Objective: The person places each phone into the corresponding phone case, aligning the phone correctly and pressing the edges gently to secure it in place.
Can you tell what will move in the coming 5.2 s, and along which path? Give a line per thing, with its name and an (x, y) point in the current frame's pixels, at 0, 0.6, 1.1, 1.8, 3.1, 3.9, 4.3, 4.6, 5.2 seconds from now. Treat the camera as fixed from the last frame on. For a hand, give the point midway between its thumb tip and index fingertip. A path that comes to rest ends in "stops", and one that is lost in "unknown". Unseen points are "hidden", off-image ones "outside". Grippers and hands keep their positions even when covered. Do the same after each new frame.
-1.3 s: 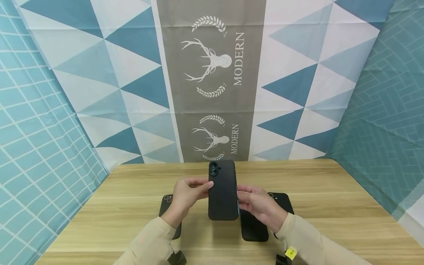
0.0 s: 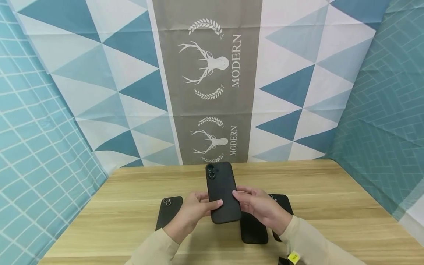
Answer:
black phone case: (223, 193) (216, 186) (218, 184) (219, 182) (221, 198) (225, 205) (223, 209) (224, 216) (225, 216)
left hand: (217, 201) (211, 195) (213, 192) (213, 198) (213, 208) (216, 210) (212, 204) (214, 210) (213, 205)
right hand: (229, 192) (222, 205) (223, 203) (223, 203) (223, 206) (227, 206) (224, 209) (225, 204) (227, 204)

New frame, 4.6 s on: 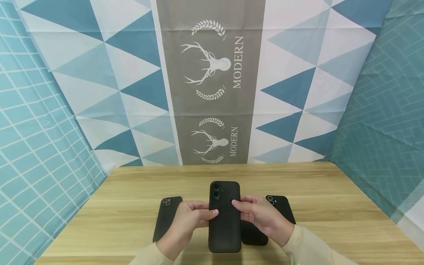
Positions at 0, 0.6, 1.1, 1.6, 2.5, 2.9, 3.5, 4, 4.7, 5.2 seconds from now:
black phone case: (225, 216) (226, 216) (227, 220) (225, 222) (228, 227) (224, 229) (230, 230) (222, 224) (227, 211) (221, 203)
left hand: (215, 210) (214, 205) (216, 207) (213, 203) (216, 202) (215, 202) (219, 208) (212, 201) (215, 209) (207, 203)

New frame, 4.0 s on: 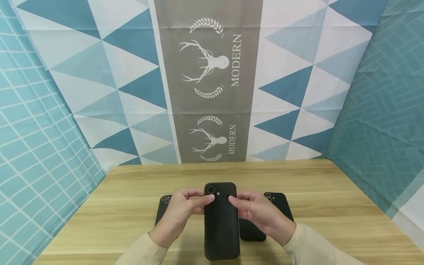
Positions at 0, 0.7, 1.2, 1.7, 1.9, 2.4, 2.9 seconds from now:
black phone case: (221, 221) (226, 208) (220, 200) (216, 194) (217, 193) (219, 189) hidden
left hand: (210, 198) (214, 206) (206, 200) (202, 194) (203, 195) (208, 210) unknown
right hand: (223, 201) (228, 194) (227, 196) (220, 213) (222, 210) (226, 207) unknown

